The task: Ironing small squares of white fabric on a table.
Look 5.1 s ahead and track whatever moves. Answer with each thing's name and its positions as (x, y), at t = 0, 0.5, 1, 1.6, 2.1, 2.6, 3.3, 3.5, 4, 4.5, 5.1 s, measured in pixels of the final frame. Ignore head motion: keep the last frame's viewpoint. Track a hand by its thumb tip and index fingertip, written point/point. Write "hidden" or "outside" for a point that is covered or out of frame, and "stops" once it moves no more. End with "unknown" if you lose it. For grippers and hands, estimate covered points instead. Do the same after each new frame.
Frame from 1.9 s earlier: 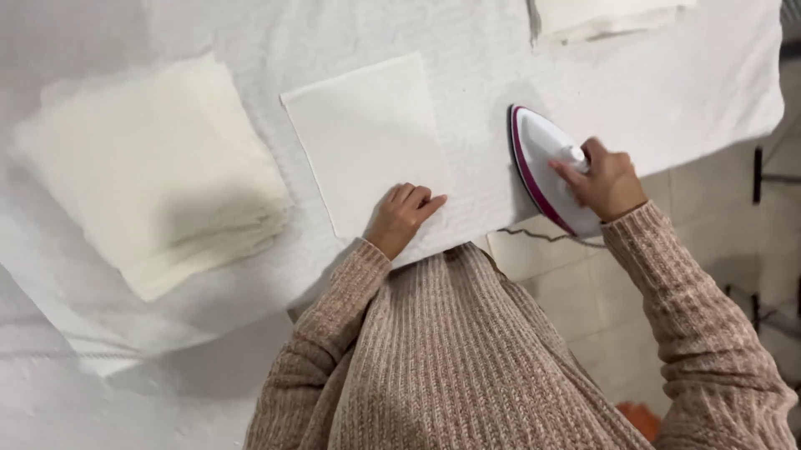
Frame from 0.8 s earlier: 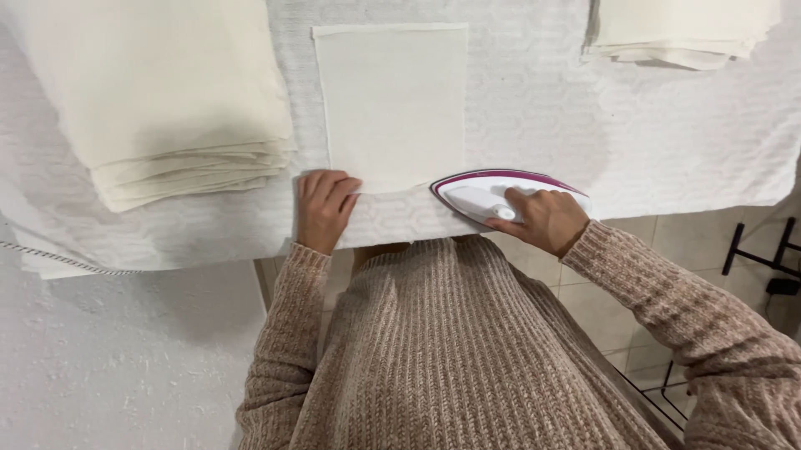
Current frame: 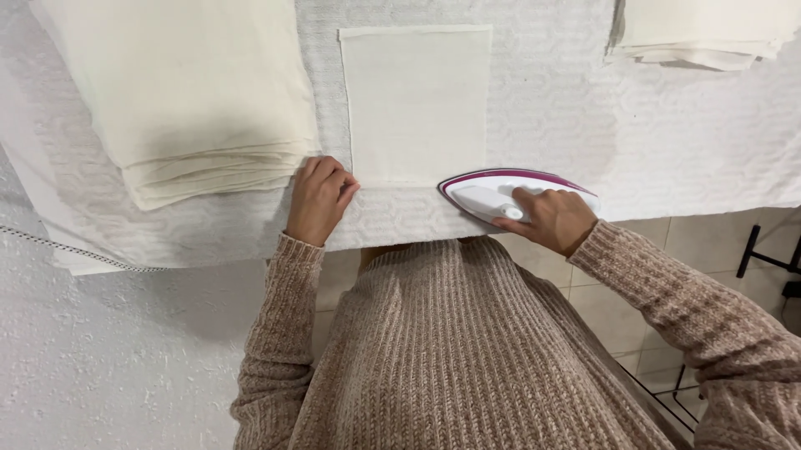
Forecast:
white and magenta iron: (516, 200) (477, 196) (441, 201) (490, 202) (525, 206) (477, 201) (448, 186) (491, 180) (610, 107) (705, 62) (705, 62)
white fabric square: (417, 108) (415, 101) (415, 101) (415, 101) (415, 101) (415, 101) (415, 101) (415, 101) (403, 86) outside outside
left hand: (354, 184)/(348, 184) (365, 184)/(356, 184) (338, 183)/(342, 172) (391, 215)/(386, 203) (371, 216)/(365, 205) (366, 214)/(359, 204) (342, 146)/(328, 113) (385, 60)/(373, 6) (424, 44)/(430, 15) outside outside
right hand: (499, 219)/(520, 206) (458, 216)/(478, 198) (421, 219)/(444, 204) (465, 218)/(487, 199) (505, 216)/(528, 202) (456, 215)/(477, 199) (429, 202)/(453, 190) (474, 196)/(494, 174) (559, 122)/(613, 90) (547, 64)/(548, 49) (651, 28)/outside

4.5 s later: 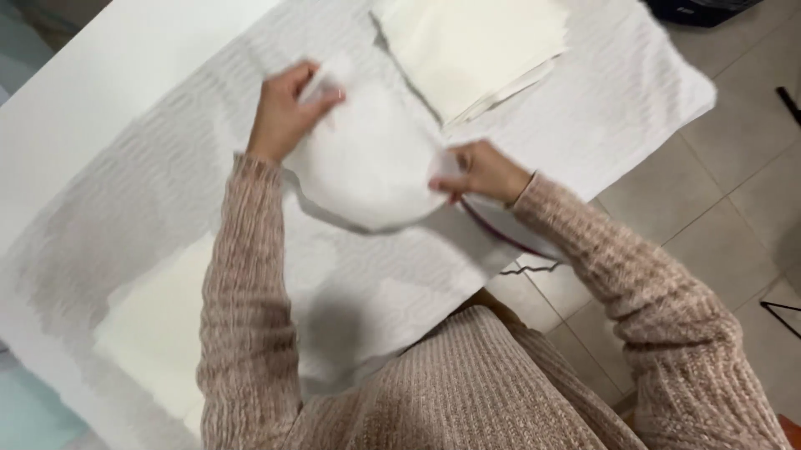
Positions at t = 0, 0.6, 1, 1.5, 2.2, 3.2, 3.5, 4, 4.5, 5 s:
white and magenta iron: (519, 225) (519, 225) (482, 227) (500, 268) (506, 286) (506, 286) (506, 286) (506, 286) (505, 265) (434, 288)
white fabric square: (369, 156) (446, 46) (448, 145) stops
white fabric square: (156, 331) (156, 331) (156, 331) (156, 331) (176, 384) (217, 397) (271, 352) (358, 312) (335, 313) (335, 313)
left hand: (345, 98)/(340, 81) outside (385, 273)/(389, 266) (255, 384)/(245, 378) (233, 398)/(231, 393) (160, 382)/(163, 377) (241, 370)/(243, 366) (363, 368)/(369, 364) (319, 299)/(296, 286) (331, 273)/(314, 274)
right hand: (438, 188)/(434, 170) (498, 110)/(516, 70) (518, 241)/(518, 215) (527, 245)/(519, 210) (242, 382)/(243, 379) (309, 280)/(309, 275) (391, 273)/(391, 270) (475, 286)/(468, 285) (533, 238)/(548, 217) (446, 278)/(460, 271)

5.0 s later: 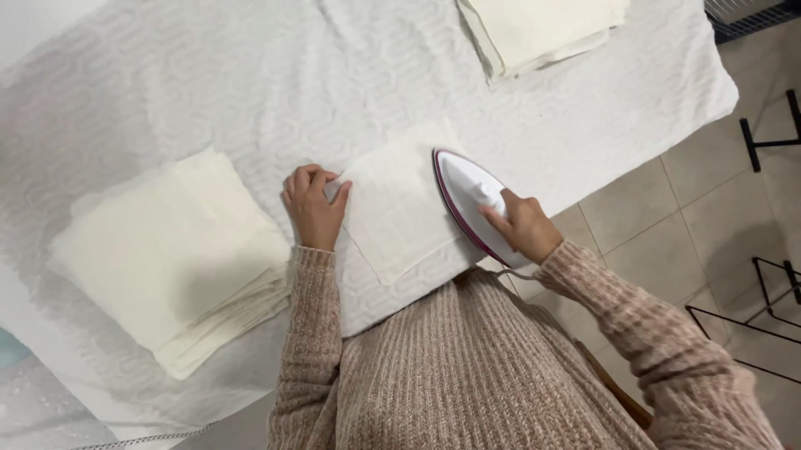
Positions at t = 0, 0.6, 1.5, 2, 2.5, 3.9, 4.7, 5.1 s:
white and magenta iron: (481, 207) (431, 171) (361, 198) (404, 171) (445, 168) (409, 237) (518, 196) (558, 166)
white fabric square: (407, 200) (407, 200) (407, 200) (407, 200) (407, 200) (407, 200) (407, 200) (451, 195)
left hand: (354, 183)/(336, 182) (334, 180)/(326, 176) (302, 215)/(271, 195) (364, 188)/(337, 163) (361, 186)/(334, 159) (365, 236)/(335, 209) (395, 231)/(372, 204) (399, 168)/(386, 139)
right hand: (481, 207)/(493, 204) (425, 165)/(446, 177) (348, 196)/(370, 196) (388, 168)/(416, 169) (431, 160)/(457, 168) (401, 245)/(423, 239) (510, 194)/(533, 195) (473, 143)/(483, 118)

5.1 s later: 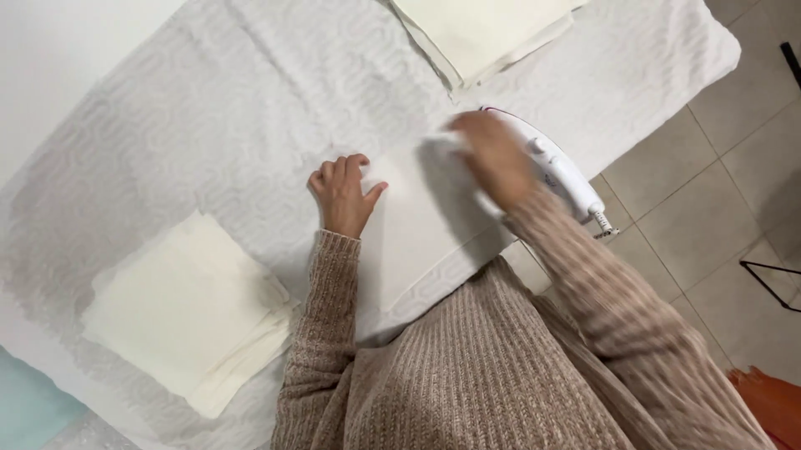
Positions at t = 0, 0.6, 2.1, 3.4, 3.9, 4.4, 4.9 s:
white fabric square: (423, 219) (386, 256) (327, 191) (344, 188) (345, 183) (352, 177) (356, 173)
left hand: (386, 188)/(367, 163) (341, 248)/(330, 231) (343, 273)/(342, 270) (356, 278)/(351, 279) (350, 275)/(346, 280) (359, 293)/(362, 277) (367, 288)/(361, 268)
right hand: (446, 156)/(453, 129) (428, 222)/(420, 209) (437, 215)/(436, 212) (359, 282)/(352, 268) (357, 267)/(361, 259) (362, 263)/(366, 253) (374, 260)/(370, 249)

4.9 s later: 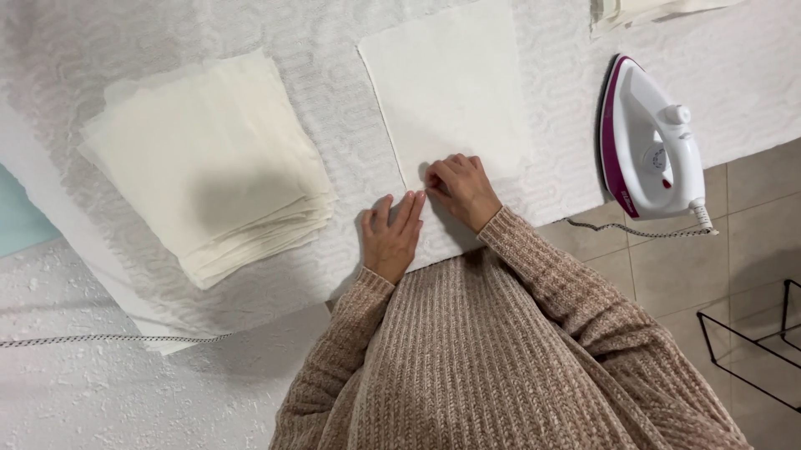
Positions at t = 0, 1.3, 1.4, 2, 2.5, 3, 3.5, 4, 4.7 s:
white and magenta iron: (651, 141) (472, 217) (467, 210) (456, 208) (540, 215) (727, 126) (769, 136) stops
white fabric square: (444, 91) (453, 86) (453, 86) (453, 86) (453, 86) (453, 86) (490, 87) (500, 95) (566, 129)
left hand: (417, 215)/(423, 191) (406, 208)/(405, 176) (403, 207)/(398, 174) (393, 212)/(389, 178) (408, 222)/(408, 185) (471, 219)/(451, 190) (495, 216)/(482, 188) (494, 212)/(483, 186) (570, 201)/(572, 168)
right hand: (428, 190)/(431, 177) (464, 232)/(487, 225) (458, 223)/(481, 219) (447, 219)/(472, 216) (526, 235)/(552, 210) (711, 128)/(764, 83) (564, 169)/(569, 159) (567, 156)/(575, 148) (578, 144)/(588, 133)

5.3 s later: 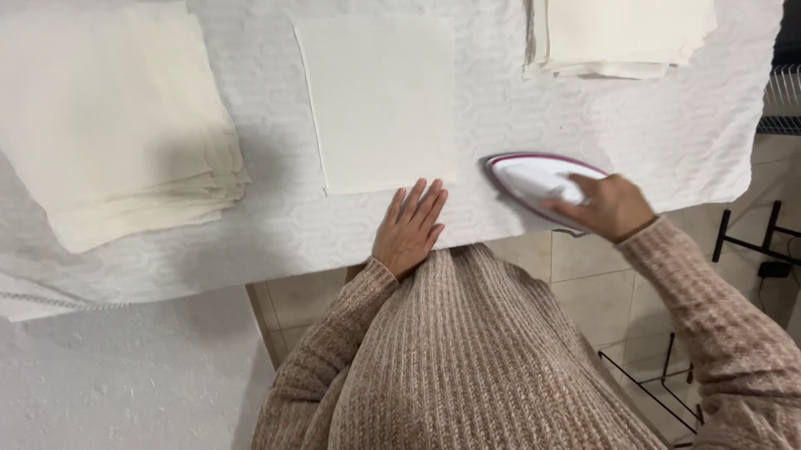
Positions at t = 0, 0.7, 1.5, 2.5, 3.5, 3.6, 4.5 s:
white and magenta iron: (556, 190) (492, 197) (461, 194) (492, 191) (558, 168) stops
white fabric square: (378, 103) (378, 103) (378, 103) (378, 103) (350, 77) (340, 73) outside
left hand: (443, 220)/(447, 188) (385, 219)/(379, 190) (379, 220)/(361, 192) (357, 217)/(341, 189) (329, 169)/(315, 175) (321, 170)/(306, 171) outside
right hand: (549, 203)/(566, 181) (471, 218)/(491, 194) (437, 220)/(455, 193) (472, 209)/(494, 194) (435, 198)/(437, 169) (384, 181)/(377, 153) (371, 152)/(373, 150)

